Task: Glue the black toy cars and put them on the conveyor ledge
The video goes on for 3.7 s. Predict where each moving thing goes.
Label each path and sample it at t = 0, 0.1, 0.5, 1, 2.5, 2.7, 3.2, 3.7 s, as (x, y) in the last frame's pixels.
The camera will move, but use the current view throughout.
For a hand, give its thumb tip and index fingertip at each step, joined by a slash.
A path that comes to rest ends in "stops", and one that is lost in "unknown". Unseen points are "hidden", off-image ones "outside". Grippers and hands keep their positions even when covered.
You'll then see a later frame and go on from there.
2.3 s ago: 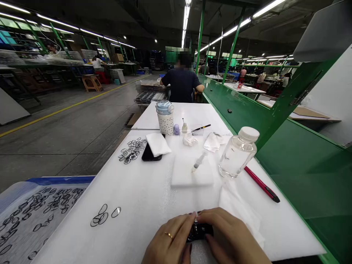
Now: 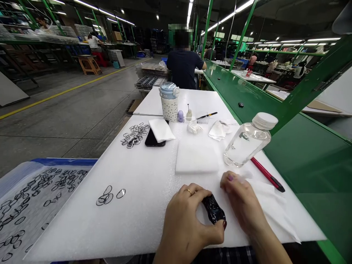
black toy car: (215, 210) (215, 209) (215, 205) (214, 205) (211, 207) stops
clear glue syringe: (245, 177) (260, 183) (267, 195) (264, 197) (201, 151) stops
white wiping cloth: (272, 209) (272, 209) (272, 209) (272, 209) (272, 209) (251, 186) (273, 206) hidden
left hand: (217, 224)/(215, 198) (217, 221)/(215, 198) (217, 217)/(215, 199) (216, 215)/(215, 201) (208, 222)/(211, 194) (208, 222)/(211, 194) (155, 197)/(157, 192) (120, 191)/(122, 191)
right hand: (240, 180)/(241, 199) (241, 181)/(243, 201) (311, 182)/(267, 212) (300, 187)/(261, 213) (242, 171)/(237, 170) (244, 176)/(242, 179) (268, 185)/(270, 191) unknown

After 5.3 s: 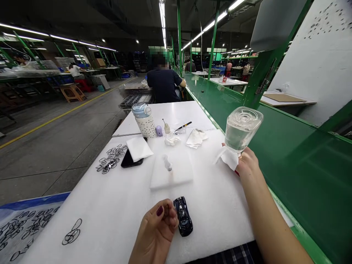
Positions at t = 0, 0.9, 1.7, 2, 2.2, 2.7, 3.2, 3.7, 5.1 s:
white wiping cloth: (229, 157) hidden (226, 153) (214, 227) (210, 233) (159, 220) (164, 220) (185, 211) (197, 218)
clear plastic bottle with white cap: (241, 131) hidden (198, 147) stops
small black-rimmed clear window piece: (167, 210) (162, 217) (160, 220) (161, 220) (161, 220) (157, 224) (161, 222) (161, 223) hidden
left hand: (168, 205)/(171, 206) (167, 215)/(169, 210) (164, 216)/(171, 210) (165, 214)/(171, 209) (166, 214)/(171, 210) (167, 220)/(170, 214) (167, 222)/(169, 216) (167, 218)/(170, 213) (180, 224)/(184, 208)

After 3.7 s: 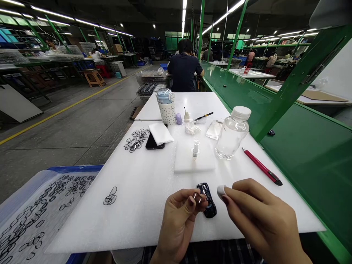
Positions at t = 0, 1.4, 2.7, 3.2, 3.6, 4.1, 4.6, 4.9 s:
black toy car: (207, 200) (207, 198) (207, 203) (207, 203) (208, 204) (208, 202) (209, 202) (232, 198)
white wiping cloth: (222, 191) (224, 200) (215, 202) (216, 201) (239, 184) (245, 184) stops
left hand: (197, 196)/(198, 193) (202, 204)/(206, 192) (204, 210)/(209, 189) (201, 208)/(209, 190) (201, 209)/(209, 191) (201, 207)/(210, 191) (201, 210)/(210, 188) (199, 211)/(207, 184)
right hand: (231, 200)/(223, 195) (217, 201)/(214, 204) (223, 215)/(216, 204) (224, 212)/(216, 202) (236, 191)/(231, 181) (223, 213)/(213, 206) (214, 209)/(209, 189) (231, 203)/(232, 178)

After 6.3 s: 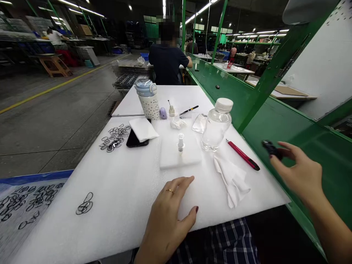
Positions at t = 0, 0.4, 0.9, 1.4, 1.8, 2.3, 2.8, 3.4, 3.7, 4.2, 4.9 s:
black toy car: (315, 206) (327, 221) (327, 221) hidden hidden hidden hidden hidden hidden hidden hidden
black toy car: (272, 150) (186, 206) (195, 205) (193, 198) (192, 195) (193, 195) (195, 195) (198, 203) (195, 201) stops
clear glue syringe: (181, 143) (181, 143) (193, 143) (233, 174) (230, 176) (233, 180) (233, 182) (183, 143) stops
white wiping cloth: (232, 180) (232, 180) (232, 180) (232, 180) (232, 180) (232, 180) (232, 180) (232, 180) (232, 180) (225, 182) (241, 183)
left hand: (190, 204)/(194, 178) (188, 215)/(188, 190) (201, 216)/(197, 188) (203, 202)/(200, 187) (203, 201)/(201, 186) (204, 201)/(200, 187) (203, 202)/(201, 187) (202, 216)/(198, 190) (199, 215)/(198, 190) (95, 212)/(101, 203) (134, 211)/(137, 210)
right hand: (268, 158)/(274, 146) (187, 160)/(187, 151) (185, 149)/(183, 158) (260, 157)/(232, 192) (255, 161)/(229, 192) (260, 165)/(230, 199) (257, 165)/(229, 198) (183, 125)/(175, 142) (218, 145)/(217, 149) (222, 155)/(225, 162) (246, 152)/(254, 160)

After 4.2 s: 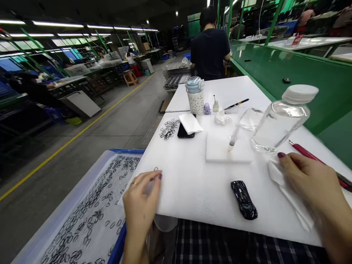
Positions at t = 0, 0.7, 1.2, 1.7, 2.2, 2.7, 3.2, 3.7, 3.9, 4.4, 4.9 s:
white wiping cloth: (287, 189) (321, 197) (316, 196) (255, 190) (242, 192) (253, 190) (291, 203) (268, 208) (268, 207) stops
small black-rimmed clear window piece: hidden (186, 186) (204, 189) (237, 191) (235, 193) (237, 194) (242, 198) hidden hidden hidden hidden
left hand: (161, 178)/(164, 173) (185, 186)/(187, 186) (204, 191)/(206, 185) (237, 189)/(239, 185) (240, 193)/(238, 188) (238, 192)/(237, 188) (244, 198)/(243, 192) (247, 205)/(249, 196) (241, 202)/(243, 187) (239, 201)/(244, 186) (240, 208)/(244, 186)
right hand: (284, 157)/(287, 167) (335, 159)/(351, 173) (325, 158)/(329, 162) (262, 199)/(257, 196) (259, 204)/(249, 194) (267, 200)/(256, 191) (284, 195)/(274, 188) (260, 202)/(254, 204) (257, 201)/(253, 204) (257, 201)/(253, 201) (262, 200)/(257, 199)

